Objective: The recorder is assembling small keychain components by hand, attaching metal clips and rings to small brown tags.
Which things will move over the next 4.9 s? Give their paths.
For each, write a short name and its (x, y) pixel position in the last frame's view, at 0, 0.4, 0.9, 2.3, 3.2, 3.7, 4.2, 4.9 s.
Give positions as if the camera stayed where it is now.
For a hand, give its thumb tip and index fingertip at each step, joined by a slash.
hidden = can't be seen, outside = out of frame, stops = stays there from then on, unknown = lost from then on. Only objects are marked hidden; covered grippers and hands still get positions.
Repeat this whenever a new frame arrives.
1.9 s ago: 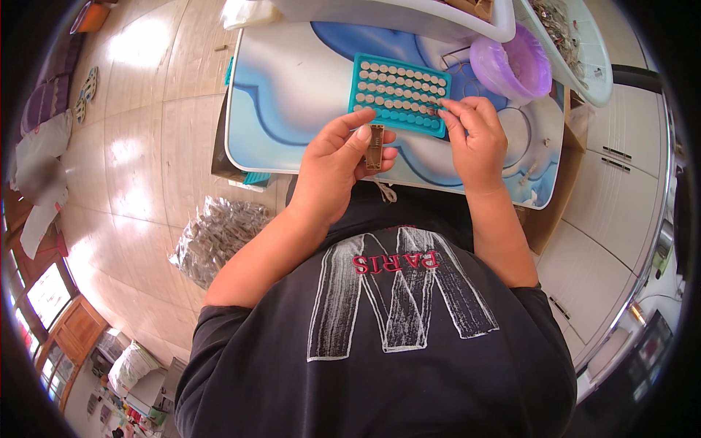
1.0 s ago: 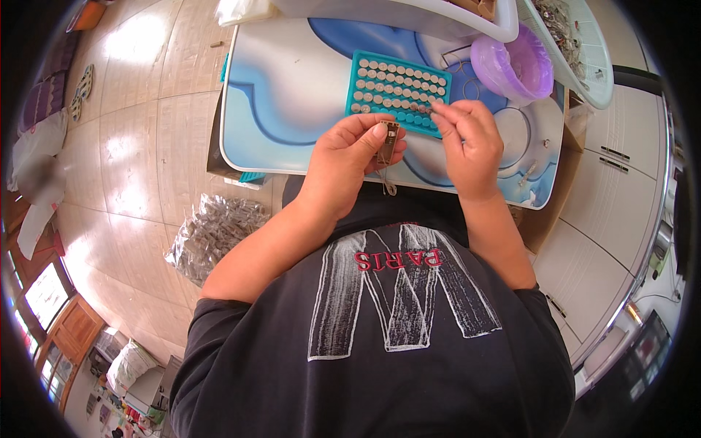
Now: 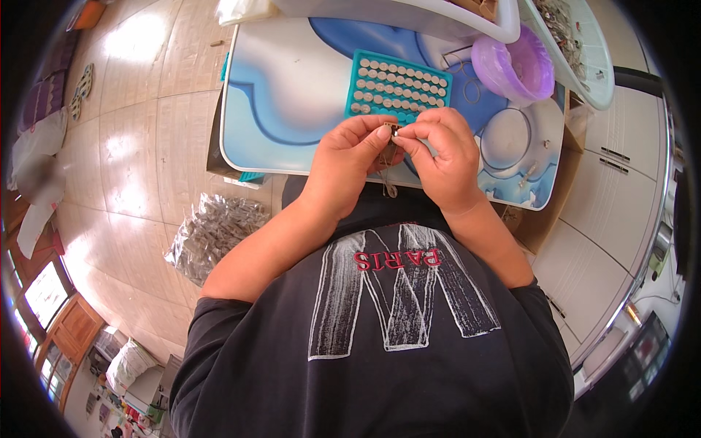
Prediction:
brown plastic battery casing: (388, 146) (388, 143) (389, 146) (374, 123) (401, 149) (403, 151) (408, 142) (434, 148)
brown plastic casing cover: hidden hidden hidden (414, 93) (406, 149) (406, 151) (410, 139) (435, 145)
bundled LED wire string: (390, 188) (390, 188) (392, 187) (396, 168) (403, 196) (398, 192) (399, 191) hidden
silver button battery: (422, 107) (422, 107) (394, 129) hidden hidden hidden hidden hidden
left hand: (383, 125)/(395, 121) (381, 123)/(393, 121) (382, 123)/(394, 121) (364, 98)/(384, 96) (383, 111)/(418, 125) (402, 123)/(417, 123) (417, 141)/(416, 117) (423, 165)/(417, 141)
right hand: (403, 138)/(413, 134) (429, 114)/(432, 107) (404, 133)/(414, 129) (432, 100)/(424, 57) (411, 175)/(423, 124) (411, 173)/(419, 124) (410, 175)/(423, 124) (453, 150)/(449, 127)

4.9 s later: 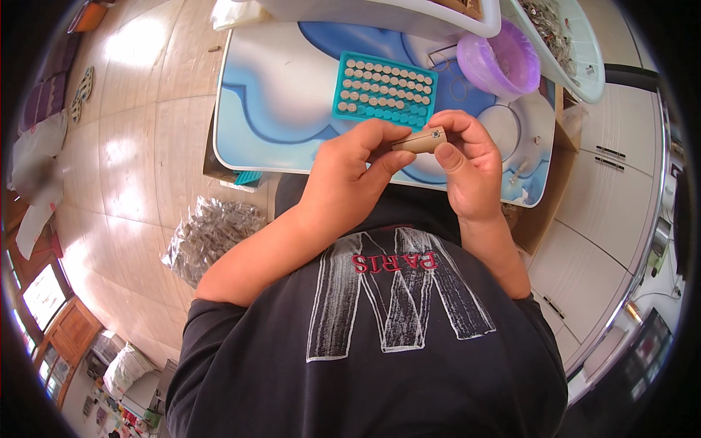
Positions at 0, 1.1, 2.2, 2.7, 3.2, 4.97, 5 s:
brown plastic battery casing: (418, 142) (407, 147) (400, 148) (403, 146) (405, 145) (555, 206) (554, 204)
brown plastic casing cover: (419, 140) (408, 146) (401, 148) (403, 146) (405, 145) (555, 206) (554, 204)
bundled LED wire string: hidden (364, 190) (394, 190) (402, 191) (404, 187) (539, 202) (538, 201)
left hand: (408, 160)/(402, 136) (402, 134)/(413, 135) (393, 121)/(411, 121) (395, 120)/(418, 122) (397, 119)/(419, 120) outside outside
right hand: (437, 144)/(433, 122) (491, 50)/(486, 39) (492, 93)/(495, 89) (427, 139)/(436, 135) (426, 139)/(435, 133) (565, 207)/(559, 208) (563, 205)/(558, 206)

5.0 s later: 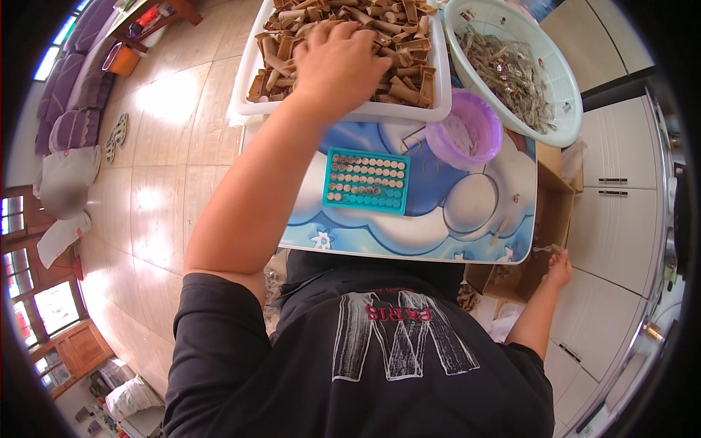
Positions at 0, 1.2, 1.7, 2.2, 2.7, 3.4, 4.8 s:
brown plastic battery casing: (556, 250) (536, 240) hidden hidden hidden hidden hidden
brown plastic casing cover: (556, 250) (536, 240) hidden hidden hidden hidden hidden
second brown plastic battery casing: hidden hidden (326, 110) (366, 236) hidden hidden (343, 222)
second bundled LED wire string: (501, 229) (501, 229) (501, 229) (418, 276) (384, 271) (372, 270) (345, 279)
left hand: (380, 60)/(369, 31) (321, 48)/(318, 38) (314, 98)/(338, 80) (375, 204)/(396, 214) (363, 197)/(374, 198) (369, 214)/(377, 216) (345, 192)/(352, 179)
right hand: (565, 249)/(560, 250) (543, 239)/(544, 238) (520, 203)/(525, 209) (436, 231)/(427, 242) (394, 240)/(388, 246) (390, 234)/(389, 223) (389, 223)/(393, 224)

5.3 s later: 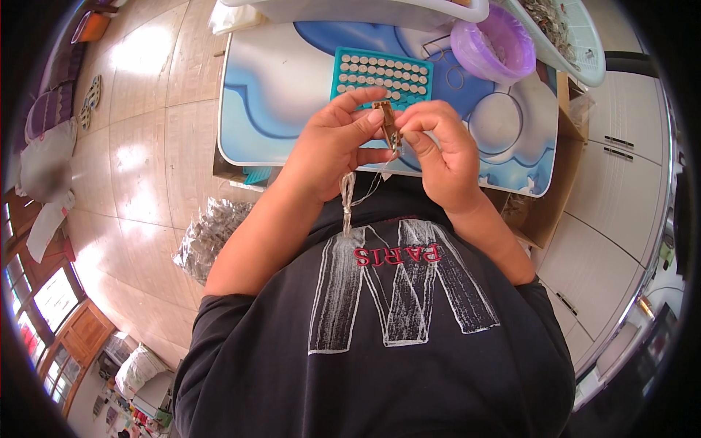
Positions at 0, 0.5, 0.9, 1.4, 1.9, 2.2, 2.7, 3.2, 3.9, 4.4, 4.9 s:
second brown plastic battery casing: (388, 125) (396, 140) (390, 138) (372, 113) (366, 111) (367, 112) (358, 113) (351, 130) (356, 128) stops
second bundled LED wire string: (347, 200) (351, 196) (349, 196) (371, 180) (389, 166) (380, 171) (357, 161) (365, 174) (362, 171) stops
silver button battery: hidden hidden hidden hidden hidden hidden hidden hidden hidden (389, 96) (360, 112)
left hand: (375, 106)/(389, 101) (385, 121)/(404, 116) (382, 118)/(401, 111) (365, 99)/(373, 92) (352, 94)/(363, 89) (354, 95)/(367, 89) (346, 99)/(359, 93) (339, 110)/(355, 104) (347, 109)/(362, 106) stops
right hand: (406, 130)/(409, 128) (410, 116)/(416, 112) (405, 122)/(410, 118) (376, 147)/(405, 108) (396, 145)/(399, 121) (389, 151)/(378, 129) (366, 157)/(362, 126) (406, 100)/(402, 86) (369, 124)/(372, 114) (396, 101)/(398, 93) (373, 115)/(373, 105)

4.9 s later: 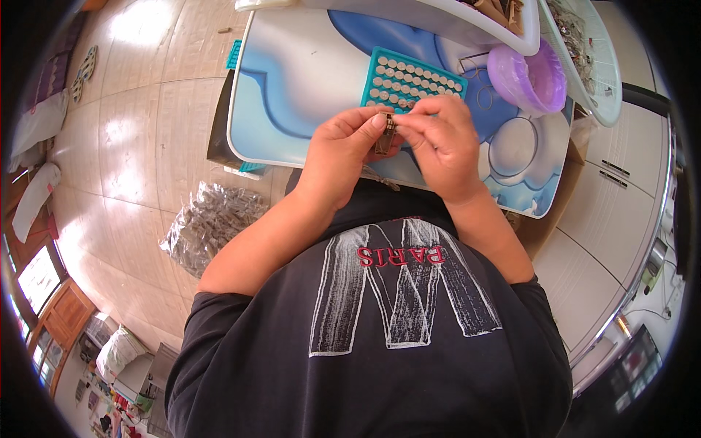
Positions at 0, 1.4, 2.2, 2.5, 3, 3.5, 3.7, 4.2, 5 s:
second brown plastic battery casing: (384, 134) (373, 134) (379, 131) (393, 128) (407, 140) (413, 142) (415, 137) (439, 144) (416, 134)
second bundled LED wire string: (380, 178) (378, 183) (391, 186) (405, 188) (407, 190) (409, 190) (408, 192) (419, 183) (410, 197)
second brown plastic casing cover: hidden hidden (449, 9) (421, 130) (426, 142) (417, 142) (417, 135) (440, 142) (418, 132)
left hand: (379, 114)/(391, 113) (373, 120)/(383, 117) (373, 110)/(388, 107) (392, 105)/(409, 109) (400, 113)/(418, 117) (405, 114)/(424, 117) (424, 140)/(425, 118) (431, 159)/(422, 141) (415, 129)/(425, 117)
right hand: (404, 126)/(407, 116) (413, 105)/(411, 92) (466, 29)/(461, 7) (421, 144)/(423, 120) (425, 170)/(442, 119) (417, 167)/(434, 116) (419, 164)/(433, 119) (457, 144)/(451, 124) (559, 64)/(558, 57)

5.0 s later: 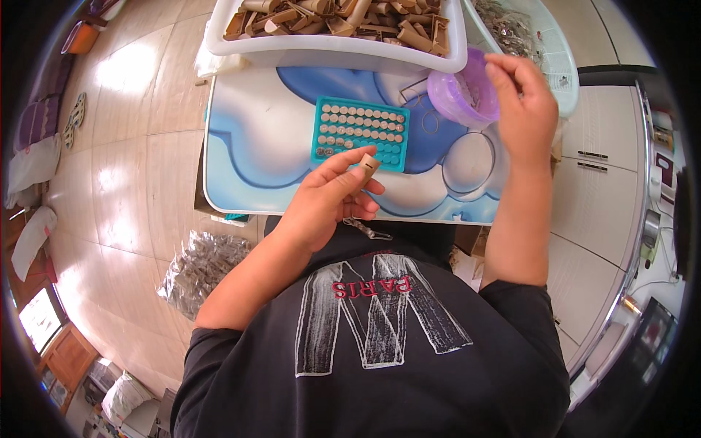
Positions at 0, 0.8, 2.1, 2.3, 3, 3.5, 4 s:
second brown plastic battery casing: (364, 171) (354, 178) (368, 181) (365, 180) (372, 178) (369, 179) (530, 183)
second bundled LED wire string: (366, 229) (363, 225) (374, 221) (372, 220) (377, 225) (374, 227) (467, 197)
second brown plastic casing cover: (366, 169) (355, 178) (368, 181) (365, 180) (372, 178) (369, 179) (530, 183)
left hand: (360, 167)/(372, 153) (350, 161)/(367, 152) (358, 160)/(383, 160) (359, 159)/(382, 159) (361, 157)/(384, 157) (361, 159)/(384, 159) (351, 98)/(356, 85)
right hand: (491, 70)/(490, 64) (482, 76)/(470, 65) (388, 172)/(390, 166) (387, 170)/(389, 163) (389, 169)/(393, 165) (385, 170)/(391, 166) (552, 201)/(534, 170)

